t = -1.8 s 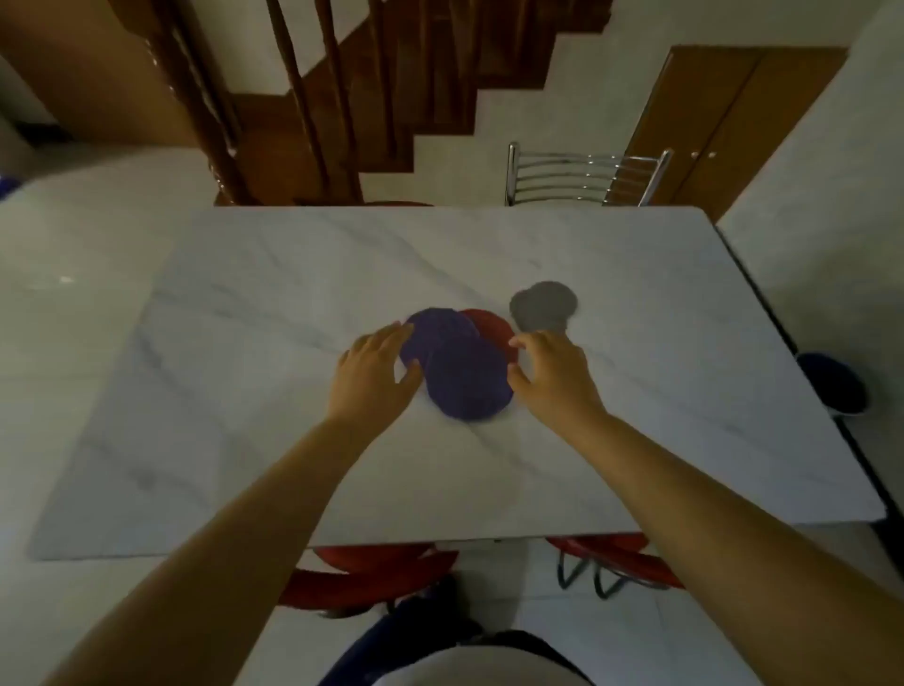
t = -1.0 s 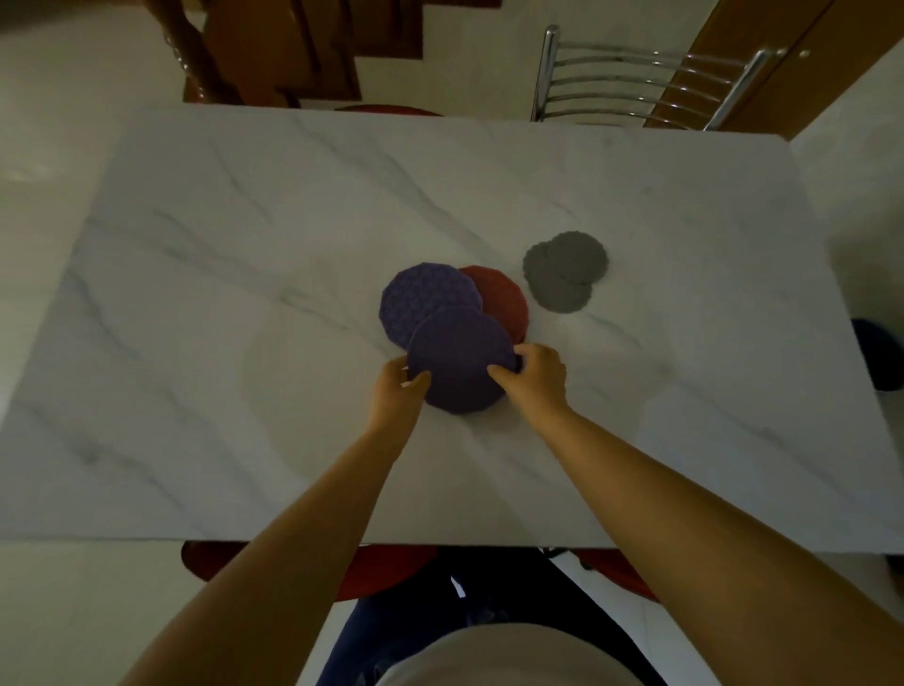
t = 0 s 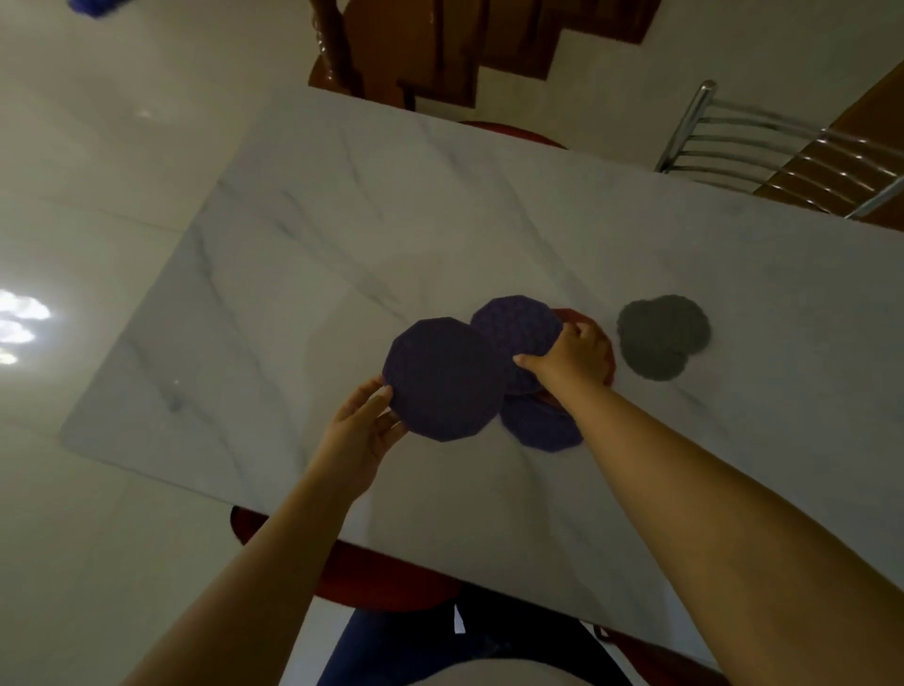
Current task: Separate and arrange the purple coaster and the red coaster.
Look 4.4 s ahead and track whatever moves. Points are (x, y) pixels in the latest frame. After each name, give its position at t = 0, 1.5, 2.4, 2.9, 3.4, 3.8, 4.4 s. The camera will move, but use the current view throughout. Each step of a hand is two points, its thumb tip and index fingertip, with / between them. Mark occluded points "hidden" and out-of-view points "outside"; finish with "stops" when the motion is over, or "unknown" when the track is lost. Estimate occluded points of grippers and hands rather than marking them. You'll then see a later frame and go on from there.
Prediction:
purple polygonal coaster: (517, 342) (517, 408) (426, 390) (433, 382) (465, 390) (482, 390) (474, 398)
red polygonal coaster: (579, 344) (579, 344) (579, 344) (579, 344) (561, 358) stops
small gray scalloped coaster: hidden (515, 342) (510, 354) (471, 339) (456, 344) stops
left hand: (389, 392)/(396, 379) (450, 402)/(475, 396) (374, 410)/(384, 391) (379, 399)/(392, 381) (414, 401)/(427, 384) (432, 399)/(444, 382) (424, 408)/(437, 391)
right hand: (511, 356)/(569, 324) (567, 399)/(589, 369) (537, 356)/(550, 346) (511, 360)/(501, 358) (581, 359)/(618, 347) (588, 366)/(607, 351) (577, 366)/(617, 350)

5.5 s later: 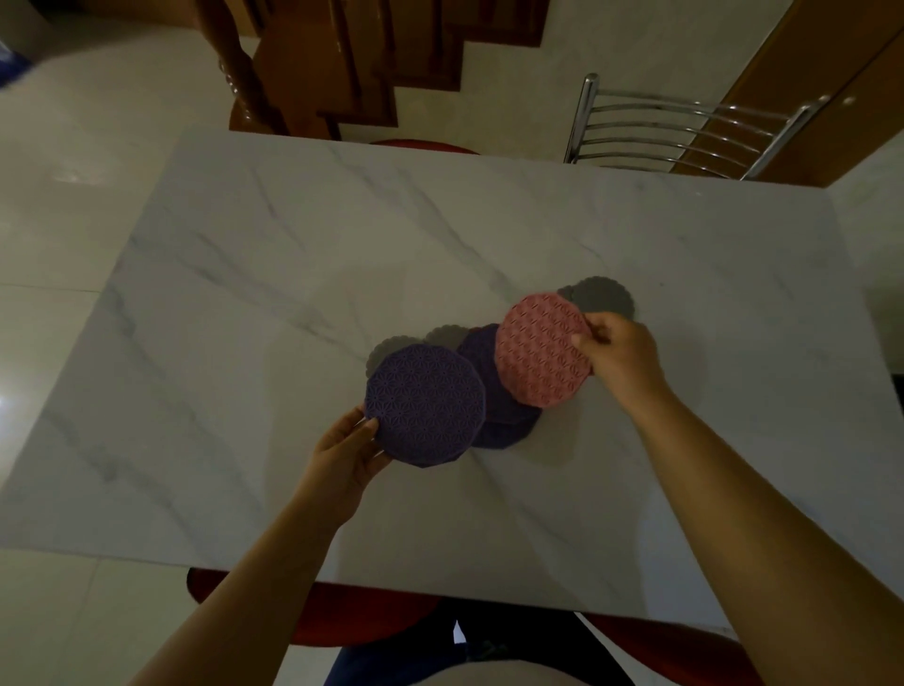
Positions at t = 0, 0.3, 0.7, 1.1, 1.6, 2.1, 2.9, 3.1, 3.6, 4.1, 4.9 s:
purple polygonal coaster: (425, 403) (437, 407) (450, 417) hidden hidden hidden hidden hidden hidden hidden hidden
red polygonal coaster: (544, 349) (511, 349) (480, 395) (470, 413) (441, 416) (436, 416) (475, 416) hidden hidden hidden hidden
purple polygonal coaster: (492, 371) (492, 371) (492, 371) (492, 371) (503, 374) (503, 366) (509, 404) (502, 416) (471, 434) (397, 437) (437, 440)
purple polygonal coaster: (503, 429) (503, 429) (503, 429) (503, 429) (503, 429) (503, 429) (503, 429) (503, 429) (503, 429) (490, 397) (509, 391)
left hand: (375, 425)/(384, 406) (401, 417)/(408, 398) (417, 416)/(429, 395) (411, 417)/(428, 399) (389, 435)/(399, 416) (384, 436)/(394, 416) (438, 423)/(448, 399) (438, 426)/(449, 402) (413, 445)/(419, 424) (344, 464)/(350, 437) (390, 452)/(398, 426)
right hand: (572, 334)/(573, 323) (560, 345)/(554, 327) (527, 386)/(531, 361) (521, 397)/(529, 372) (523, 373)/(548, 352) (536, 361)/(554, 350) (557, 406)/(562, 395) (548, 419)/(558, 413) (517, 431)/(531, 413) (505, 413)/(546, 390) (567, 383)/(568, 364)

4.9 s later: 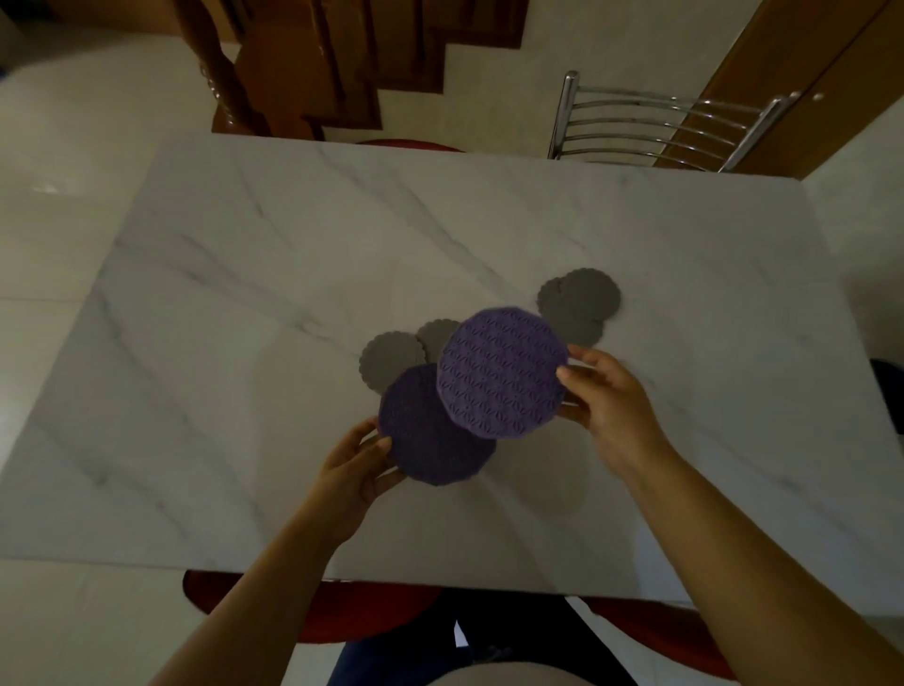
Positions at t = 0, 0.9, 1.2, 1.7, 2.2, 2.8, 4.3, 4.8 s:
purple polygonal coaster: (503, 372) (455, 422) (434, 428) (354, 434) (362, 438) (373, 394) (371, 388) (386, 391)
red polygonal coaster: (489, 334) (489, 334) (489, 334) (489, 334) (489, 334) (489, 334) (489, 334) (438, 293)
small gray scalloped coaster: (439, 341) (439, 341) (439, 341) (445, 346) (443, 346) (497, 275) (505, 272) (505, 272)
small gray scalloped coaster: hidden (460, 357) (460, 357) (460, 357) (460, 357) (460, 357) (437, 277) (439, 282)
left hand: (387, 443)/(393, 418) (391, 438)/(407, 414) (382, 450)/(391, 426) (298, 465)/(306, 435) (304, 466)/(313, 434) (318, 423)/(324, 394) (321, 417)/(326, 392) (335, 419)/(341, 392)
right hand: (559, 368)/(559, 349) (509, 415)/(513, 403) (487, 419)/(491, 408) (459, 352)/(486, 333) (444, 352)/(456, 317) (513, 264)/(519, 263) (455, 260)/(460, 252) (485, 363)/(517, 332)

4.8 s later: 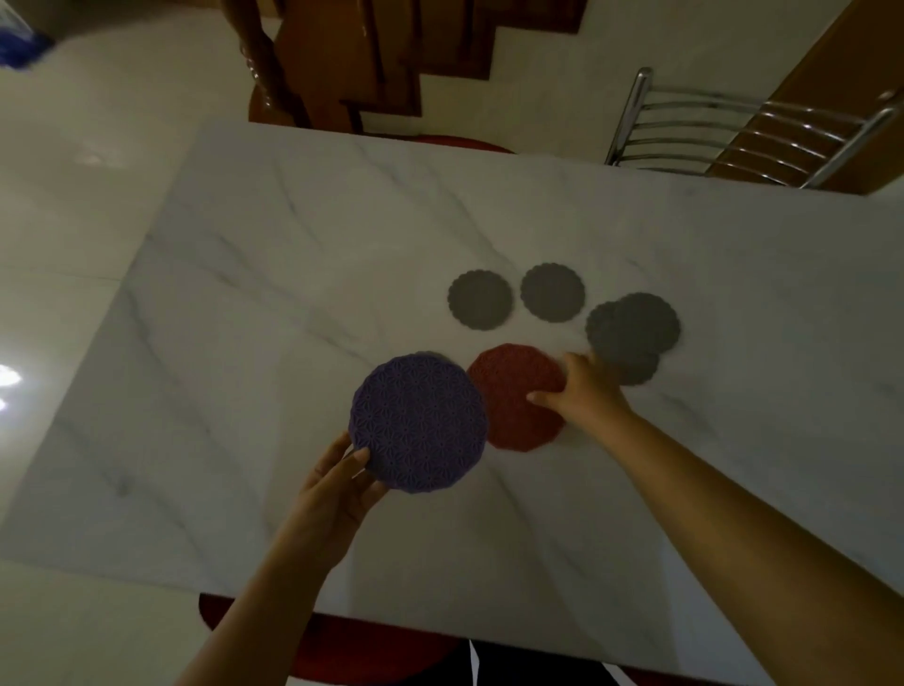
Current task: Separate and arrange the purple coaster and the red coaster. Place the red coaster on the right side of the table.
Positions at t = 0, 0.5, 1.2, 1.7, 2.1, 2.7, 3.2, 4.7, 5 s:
purple polygonal coaster: (418, 423) (426, 427) (473, 456) (510, 480) hidden hidden hidden (829, 477) (866, 478)
red polygonal coaster: (517, 396) (519, 399) (555, 464) (560, 503) (580, 543) (830, 664) outside (863, 380) (903, 390)
left hand: (363, 454)/(371, 423) (369, 463)/(380, 432) (434, 482)/(444, 445) (474, 508)/(494, 470) (505, 541)/(520, 511) (742, 660)/(729, 608) outside (874, 541)/(851, 501) outside/(883, 504)
right hand: (526, 395)/(562, 361) (529, 407)/(568, 370) (618, 450)/(628, 419) (623, 496)/(634, 473) (646, 546)/(657, 513) outside outside outside outside

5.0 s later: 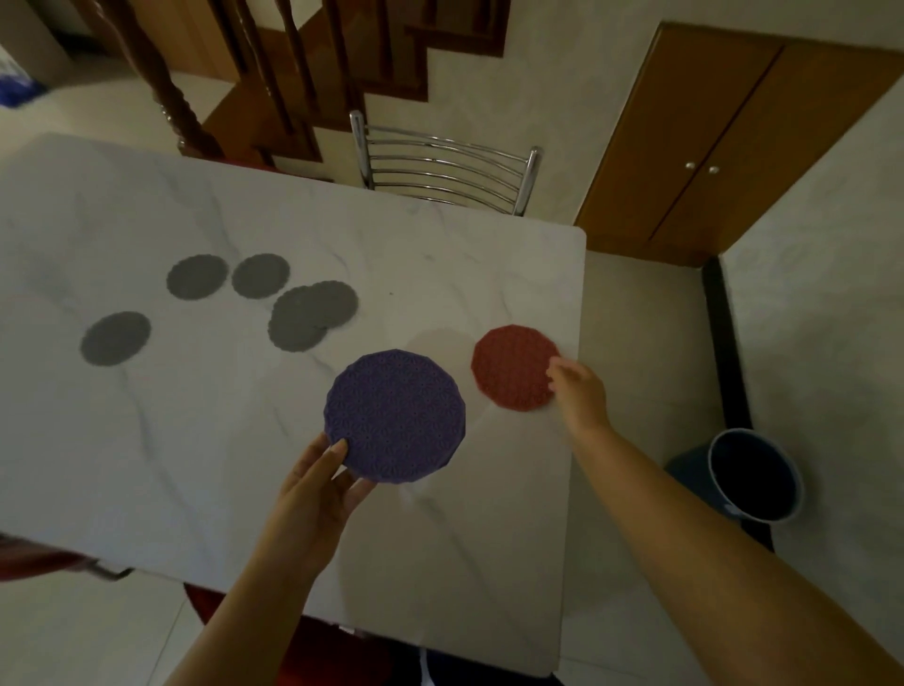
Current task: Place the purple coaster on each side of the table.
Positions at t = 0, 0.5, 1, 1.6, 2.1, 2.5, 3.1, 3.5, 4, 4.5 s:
purple polygonal coaster: hidden hidden (173, 482) (146, 471) (158, 490) (148, 500) (28, 451) outside outside (28, 431)
purple polygonal coaster: (394, 416) (322, 461) (222, 491) (329, 516) (332, 513) stops
left hand: (342, 448)/(352, 420) (247, 484)/(273, 455) (102, 496)/(150, 473) (42, 496)/(86, 474) (61, 514)/(96, 490) (36, 531)/(88, 502) outside outside outside outside
right hand: (553, 368)/(548, 361) (355, 456)/(368, 426) (258, 493)/(265, 490) (351, 525)/(367, 518) (365, 525)/(396, 508) (195, 481)/(230, 451) (24, 443)/(81, 410) outside outside/(25, 384) (44, 426)/(65, 435)

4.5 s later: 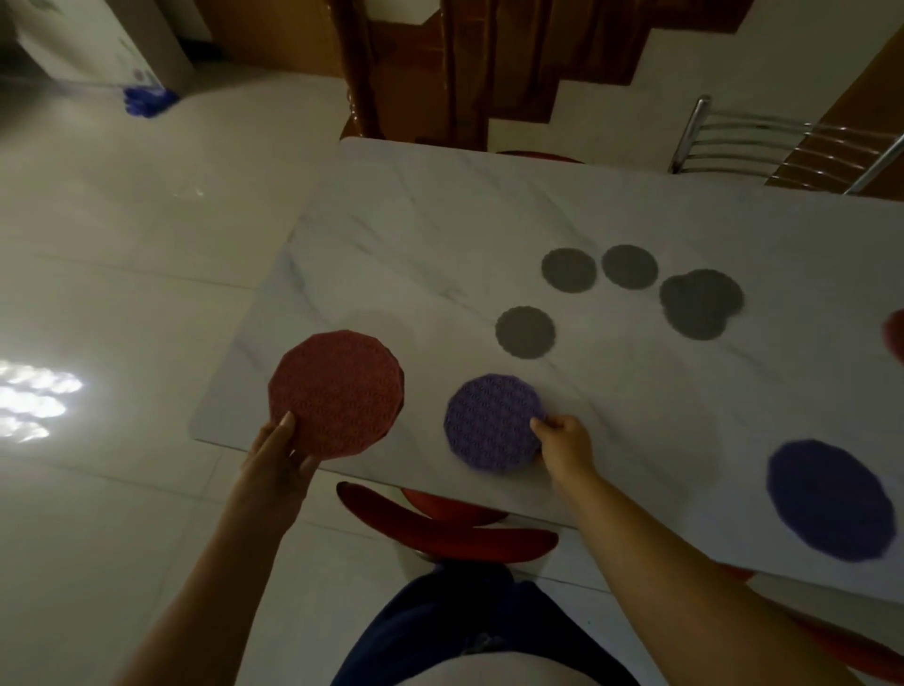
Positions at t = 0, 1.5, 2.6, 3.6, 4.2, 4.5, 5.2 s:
purple polygonal coaster: hidden hidden (192, 187) (332, 164) (356, 144) stops
red polygonal coaster: (336, 395) (180, 402) (198, 209) (297, 216) (321, 263) (323, 261) (323, 248)
left hand: (290, 416)/(300, 406) (109, 429)/(132, 403) (157, 194)/(180, 193) (312, 144)/(335, 154) (342, 121)/(361, 131) (350, 123)/(364, 129) (350, 126)/(364, 131)
right hand: (532, 417)/(534, 426) (233, 392)/(246, 359) (227, 222)/(226, 217) (277, 238)/(289, 239) (294, 273)/(303, 292) (299, 271)/(303, 292) (302, 264)/(299, 273)

